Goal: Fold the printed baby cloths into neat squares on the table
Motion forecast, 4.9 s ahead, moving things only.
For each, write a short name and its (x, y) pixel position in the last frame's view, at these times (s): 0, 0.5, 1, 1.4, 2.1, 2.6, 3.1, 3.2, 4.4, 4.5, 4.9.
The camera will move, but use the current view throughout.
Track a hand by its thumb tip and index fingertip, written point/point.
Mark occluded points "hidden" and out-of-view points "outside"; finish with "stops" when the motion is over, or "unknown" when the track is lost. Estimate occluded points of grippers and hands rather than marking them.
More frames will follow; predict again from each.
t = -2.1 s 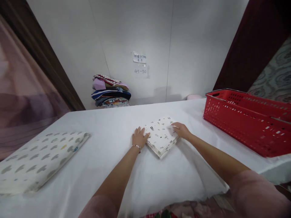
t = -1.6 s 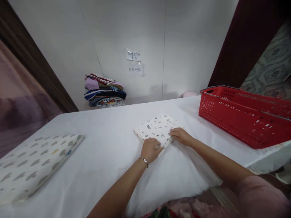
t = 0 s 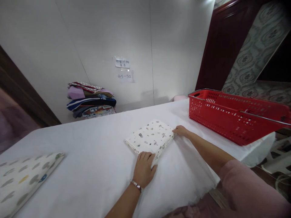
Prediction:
folded white baby cloth with small prints: (151, 138) (151, 139) (152, 139) (153, 141) (153, 139) (149, 141) stops
left hand: (155, 164)/(157, 156) (153, 168)/(158, 156) (157, 169)/(157, 160) (128, 150)/(128, 144) (128, 145)/(131, 137) (122, 149)/(126, 143) (121, 152)/(125, 145) (124, 152)/(128, 147) (128, 153)/(134, 149) (128, 152)/(134, 149) (128, 157)/(134, 149)
right hand: (173, 130)/(175, 132) (174, 129)/(176, 131) (157, 143)/(154, 138) (153, 154)/(148, 148) (151, 166)/(143, 158) (154, 168)/(143, 162) (146, 160)/(144, 156) (143, 156)/(144, 157) (143, 160)/(143, 160) (143, 163)/(143, 162) (146, 164)/(141, 160)

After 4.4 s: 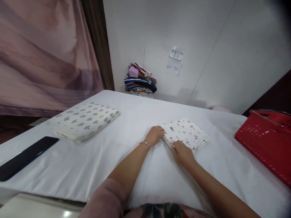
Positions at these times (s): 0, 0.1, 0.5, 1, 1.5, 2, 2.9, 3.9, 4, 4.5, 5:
left hand: (163, 134)/(168, 134) (163, 134)/(168, 134) (162, 137)/(168, 134) (163, 136)/(167, 135) (165, 137)/(169, 135) (167, 135)/(169, 137) (164, 126)/(161, 122) (167, 137)/(169, 128) (166, 135)/(169, 129) (164, 132)/(168, 130) (164, 132)/(168, 130)
right hand: (174, 147)/(174, 147) (173, 149)/(173, 148) (176, 152)/(172, 145) (177, 153)/(171, 146) (177, 157)/(170, 147) (167, 156)/(165, 142) (195, 129)/(196, 126) (191, 136)/(188, 133) (190, 144)/(185, 140) (192, 154)/(186, 146) (193, 151)/(189, 145)

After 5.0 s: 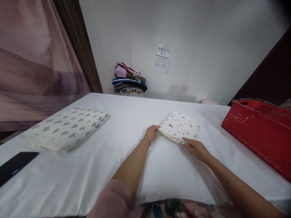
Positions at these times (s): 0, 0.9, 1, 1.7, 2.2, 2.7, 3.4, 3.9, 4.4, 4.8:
left hand: (157, 130)/(161, 127) (161, 135)/(165, 127) (162, 135)/(167, 129) (165, 134)/(167, 130) (165, 133)/(167, 129) (168, 140)/(170, 139) (171, 141)/(172, 142) (172, 142)/(172, 142) (174, 139)/(175, 139) (170, 143)/(170, 143)
right hand: (186, 144)/(181, 139) (177, 139)/(175, 134) (177, 139)/(175, 134) (176, 143)/(174, 135) (179, 139)/(175, 132) (180, 138)/(175, 131) (180, 137)/(175, 132) (179, 137)/(175, 132) (179, 136)/(175, 131) (178, 141)/(173, 135)

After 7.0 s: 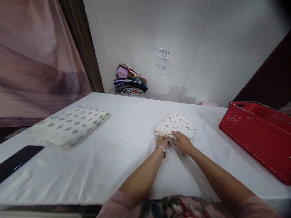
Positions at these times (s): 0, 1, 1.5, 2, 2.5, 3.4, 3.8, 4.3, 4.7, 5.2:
folded white baby cloth with small prints: (176, 129) (176, 129) (174, 129) (166, 132) (168, 133) (172, 133) stops
left hand: (170, 137)/(168, 138) (170, 134)/(168, 137) (165, 134)/(163, 134) unknown
right hand: (174, 138)/(170, 133) (172, 138)/(169, 138) (177, 133)/(174, 134) (176, 128)/(174, 124) (181, 122)/(183, 121) (178, 117)/(181, 120) (178, 119)/(181, 119) (158, 124)/(157, 120) (153, 125)/(152, 121) (153, 125)/(151, 122)

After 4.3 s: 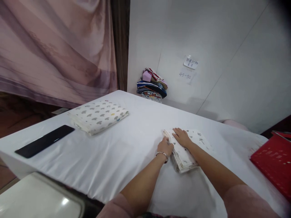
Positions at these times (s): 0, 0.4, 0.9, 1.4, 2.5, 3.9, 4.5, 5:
left hand: (171, 145)/(169, 140) (171, 144)/(168, 141) (170, 144)/(168, 142) (170, 143)/(167, 142) (173, 142)/(168, 140) (174, 142)/(166, 140) (181, 164)/(180, 157) (180, 164)/(179, 157)
right hand: (174, 134)/(173, 129) (169, 133)/(167, 129) (169, 134)/(167, 130) (169, 137)/(166, 133) (180, 170)/(174, 154) (184, 166)/(180, 153) (186, 165)/(181, 153) (183, 168)/(179, 155)

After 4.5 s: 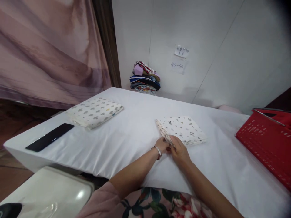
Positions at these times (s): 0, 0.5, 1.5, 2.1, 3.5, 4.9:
folded white baby cloth with small prints: (180, 131) (180, 131) (180, 130) (179, 130) (176, 130) (187, 127)
left hand: (171, 145)/(170, 140) (171, 145)/(170, 140) (156, 121)/(159, 117) (154, 121)/(157, 120) (168, 135)/(171, 130) (164, 122)/(166, 121)
right hand: (174, 145)/(170, 135) (172, 148)/(167, 137) (174, 147)/(168, 137) (174, 148)/(166, 140) (197, 128)/(199, 126) (184, 146)/(181, 138)

